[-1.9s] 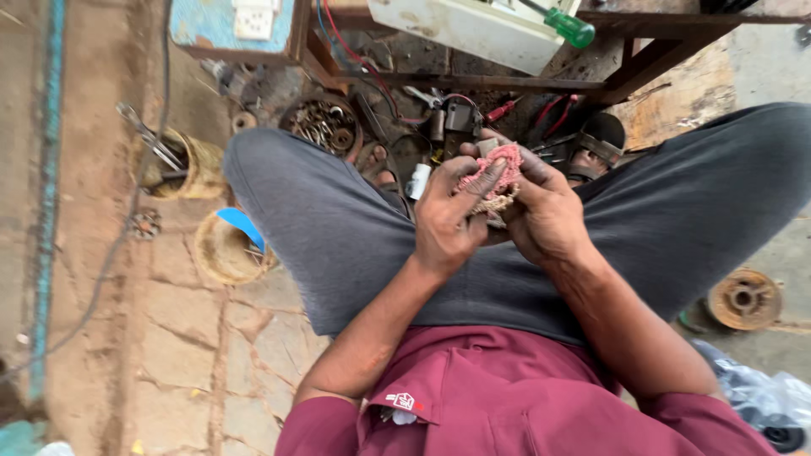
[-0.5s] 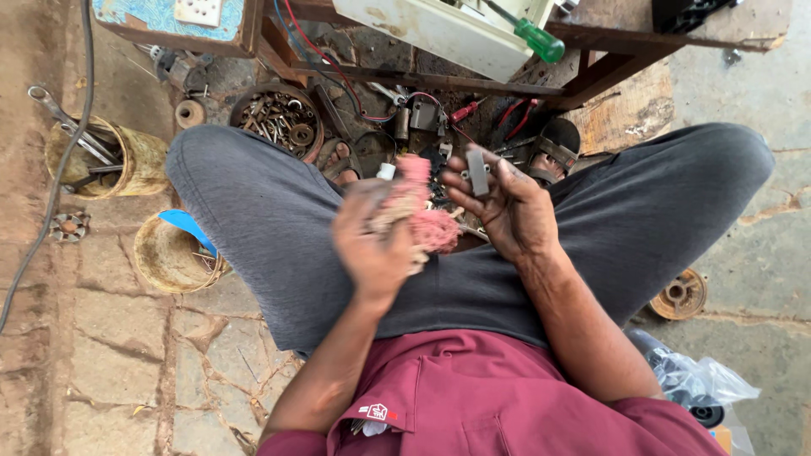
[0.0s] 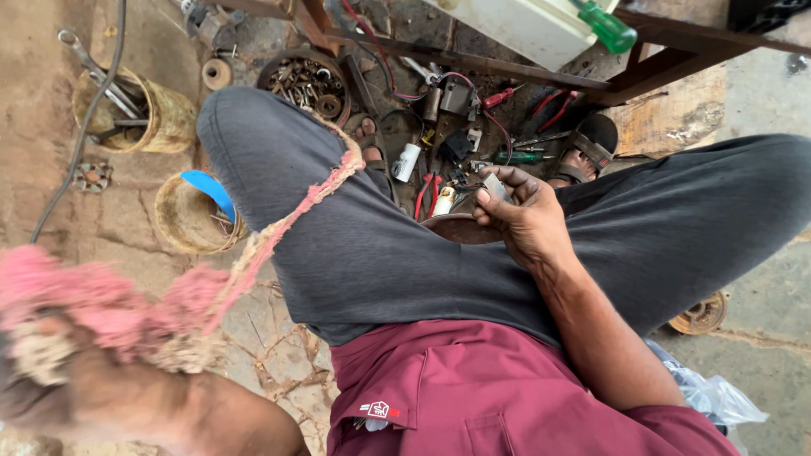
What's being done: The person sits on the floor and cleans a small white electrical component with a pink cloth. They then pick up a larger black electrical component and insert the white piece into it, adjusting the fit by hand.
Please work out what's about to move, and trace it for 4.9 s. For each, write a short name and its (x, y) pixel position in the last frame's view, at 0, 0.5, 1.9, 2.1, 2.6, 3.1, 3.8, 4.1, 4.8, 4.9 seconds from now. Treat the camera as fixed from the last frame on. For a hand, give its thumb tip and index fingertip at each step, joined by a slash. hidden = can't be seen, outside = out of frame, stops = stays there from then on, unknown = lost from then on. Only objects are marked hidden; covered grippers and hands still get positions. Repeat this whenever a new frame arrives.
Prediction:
pink cloth: (120, 310) (441, 208) (439, 186) (438, 181) (421, 199) (391, 198) (291, 117) (284, 122) (278, 141) (302, 156)
small grey-white plastic block: (495, 187) hidden (466, 209) (465, 212) (439, 228) (403, 200) (318, 143) (299, 143) (313, 152) (336, 173)
white plastic cylinder: (405, 162) (405, 162) (405, 162) (405, 162) (405, 162) (405, 162) (405, 162) (425, 155) hidden hidden
left hand: (34, 315)/(17, 308) (457, 214)/(449, 172) (457, 191)/(449, 170) (455, 183)/(446, 166) (439, 197)/(438, 188) (392, 180)/(387, 163) (280, 130)/(269, 98) (249, 128)/(268, 97) (276, 132)/(290, 122) (293, 138)/(303, 127)
right hand: (482, 193)/(483, 172) (469, 203)/(456, 187) (477, 207)/(467, 185) (477, 218)/(468, 194) (447, 234)/(444, 202) (529, 155)/(537, 126) (425, 166)/(441, 153) (413, 156)/(431, 142) outside outside

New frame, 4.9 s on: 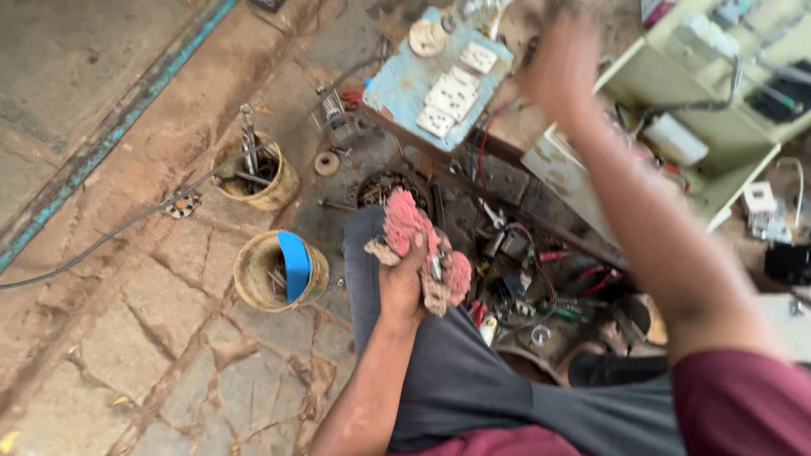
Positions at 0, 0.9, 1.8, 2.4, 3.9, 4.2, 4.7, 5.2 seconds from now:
pink cloth: (416, 243) (498, 249) (502, 267) (489, 244) (511, 270) (515, 270) (504, 260) (512, 254)
small grey-white plastic block: (436, 267) hidden (512, 295) (512, 277) hidden hidden hidden hidden
left hand: (419, 228)/(425, 222) (514, 257)/(501, 238) (510, 281)/(508, 254) (489, 240)/(511, 238) (520, 284)/(519, 263) (527, 287)/(528, 268) (524, 288)/(522, 265) (521, 261)/(526, 261)
right hand: (511, 77)/(509, 35) (550, 287)/(552, 258) (523, 296)/(539, 252) (510, 306)/(520, 252) (547, 273)/(536, 262) (555, 264)/(542, 253) (528, 271)/(525, 262) (529, 279)/(522, 283)

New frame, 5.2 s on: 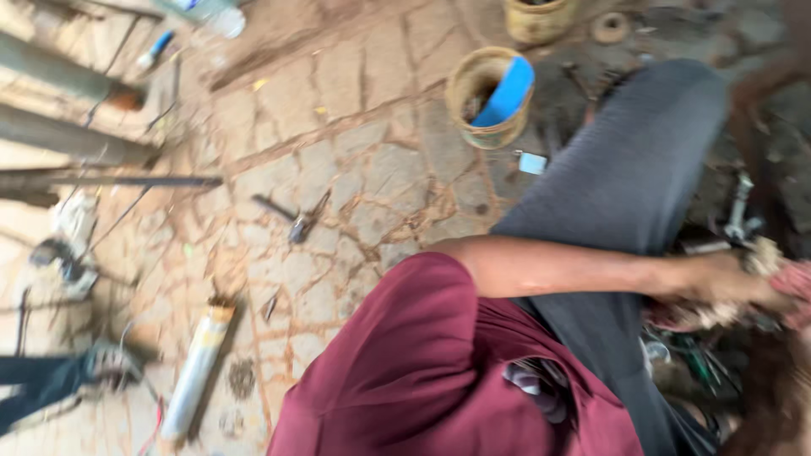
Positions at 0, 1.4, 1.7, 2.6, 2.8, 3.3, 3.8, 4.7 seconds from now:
pink cloth: (776, 281) (789, 277) (775, 300) (470, 180) hidden hidden hidden hidden
black electrical component: hidden hidden hidden (746, 289) (746, 289) (728, 280) (740, 274) (701, 243)
left hand: (786, 298)/(784, 302) (777, 313)/(804, 298) (749, 321)/(791, 305) (481, 175)/(481, 168) (492, 178)/(490, 155) (583, 112)/(583, 85) outside unknown
right hand: (766, 322)/(746, 318) outside outside outside (702, 282)/(744, 301) (686, 286)/(714, 296) (682, 279)/(712, 286) (704, 316)/(716, 331)

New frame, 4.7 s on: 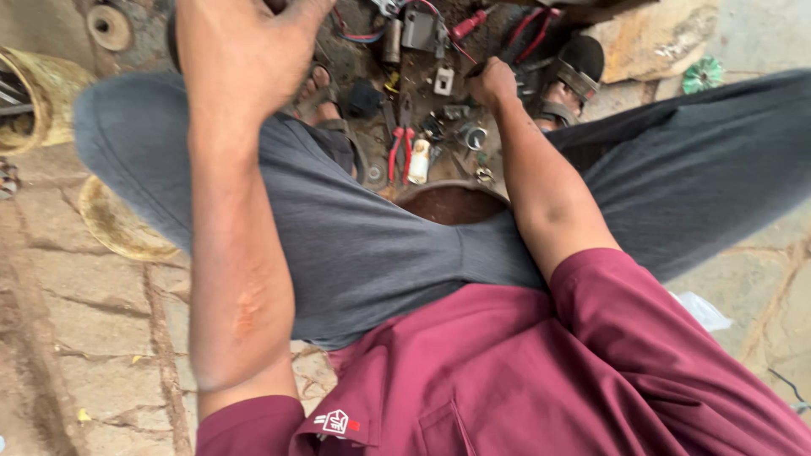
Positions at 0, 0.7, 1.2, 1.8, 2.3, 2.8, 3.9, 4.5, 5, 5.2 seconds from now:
brass contact strip with cream tip: hidden hidden (394, 51) (414, 39) (407, 35) (403, 30) (398, 35) (396, 27) (390, 20) (392, 18)
right hand: (463, 76)/(480, 69) (430, 136)/(446, 123) (411, 66)/(415, 61) (480, 101)/(493, 92) (484, 111)/(489, 114) (488, 85)/(497, 86) (454, 99)/(463, 89) (438, 133)/(452, 114) (437, 90)/(437, 102) (466, 67)/(443, 68)

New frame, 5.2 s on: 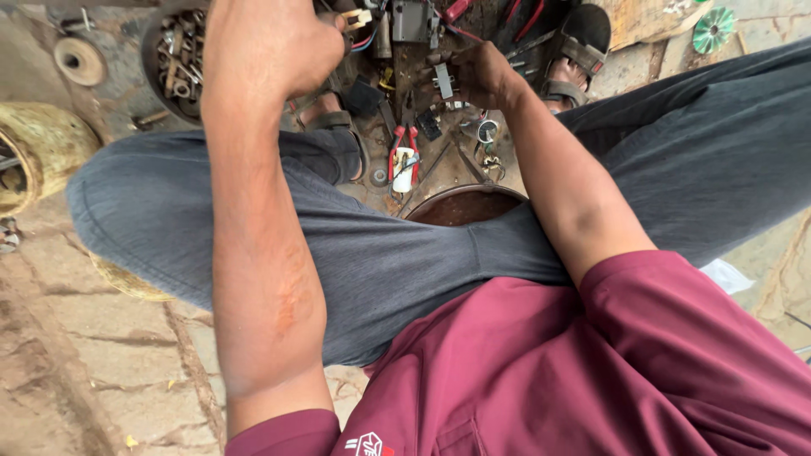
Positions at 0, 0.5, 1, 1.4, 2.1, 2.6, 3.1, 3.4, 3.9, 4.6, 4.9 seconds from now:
small grey-white plastic block: (444, 80) (520, 81) (545, 61) (527, 59) (508, 68) (507, 64) (493, 63) (356, 62) (188, 16) (300, 23) (419, 90)
brass contact strip with cream tip: (355, 19) (397, 56) (372, 37) (405, 40) (493, 64) (493, 62) (479, 52) (373, 28) outside outside (400, 40)
left hand: (336, 20)/(319, 23) (387, 64)/(382, 56) (362, 52)/(355, 46) (402, 56)/(397, 45) (494, 77)/(487, 59) (498, 70)/(477, 65) (482, 62)/(465, 46) (319, 42)/(315, 31) (127, 14)/outside outside (384, 59)/(390, 38)
right hand: (451, 54)/(428, 58) (510, 50)/(486, 43) (576, 34)/(546, 20) (561, 40)/(531, 17) (537, 54)/(510, 32) (536, 53)/(514, 31) (532, 63)/(513, 45) (482, 57)/(482, 43) (449, 108)/(452, 107) (427, 131)/(393, 111) (525, 109)/(525, 59)

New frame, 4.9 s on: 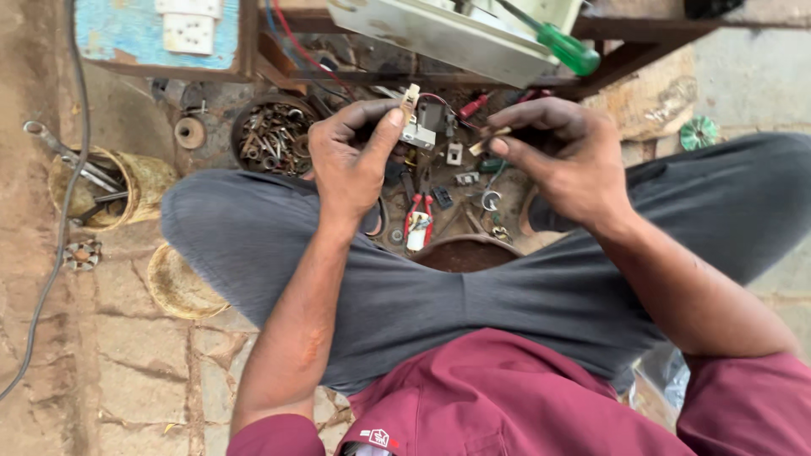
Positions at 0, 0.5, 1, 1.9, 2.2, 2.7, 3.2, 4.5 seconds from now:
small grey-white plastic block: (419, 133) (463, 154) (462, 149) (468, 137) (455, 142) (458, 141) (457, 128) (485, 142)
brass contact strip with cream tip: (408, 103) (464, 126) (464, 123) (462, 122) (455, 117) (457, 117) (443, 108) (460, 136)
brass contact strip with cream tip: (488, 141) (479, 145) (475, 141) (475, 127) (470, 123) (470, 119) (461, 110) (459, 152)
left hand: (397, 112)/(402, 103) (452, 133)/(454, 127) (454, 132)/(454, 125) (448, 131)/(449, 123) (443, 127)/(443, 121) (446, 128)/(447, 119) (425, 121)/(434, 105) (411, 185)/(420, 150)
right hand: (490, 145)/(487, 114) (492, 139)/(483, 122) (491, 131)/(486, 113) (485, 132)/(485, 114) (473, 140)/(476, 111) (469, 133)/(470, 126) (466, 145)/(471, 118) (495, 143)/(480, 114)

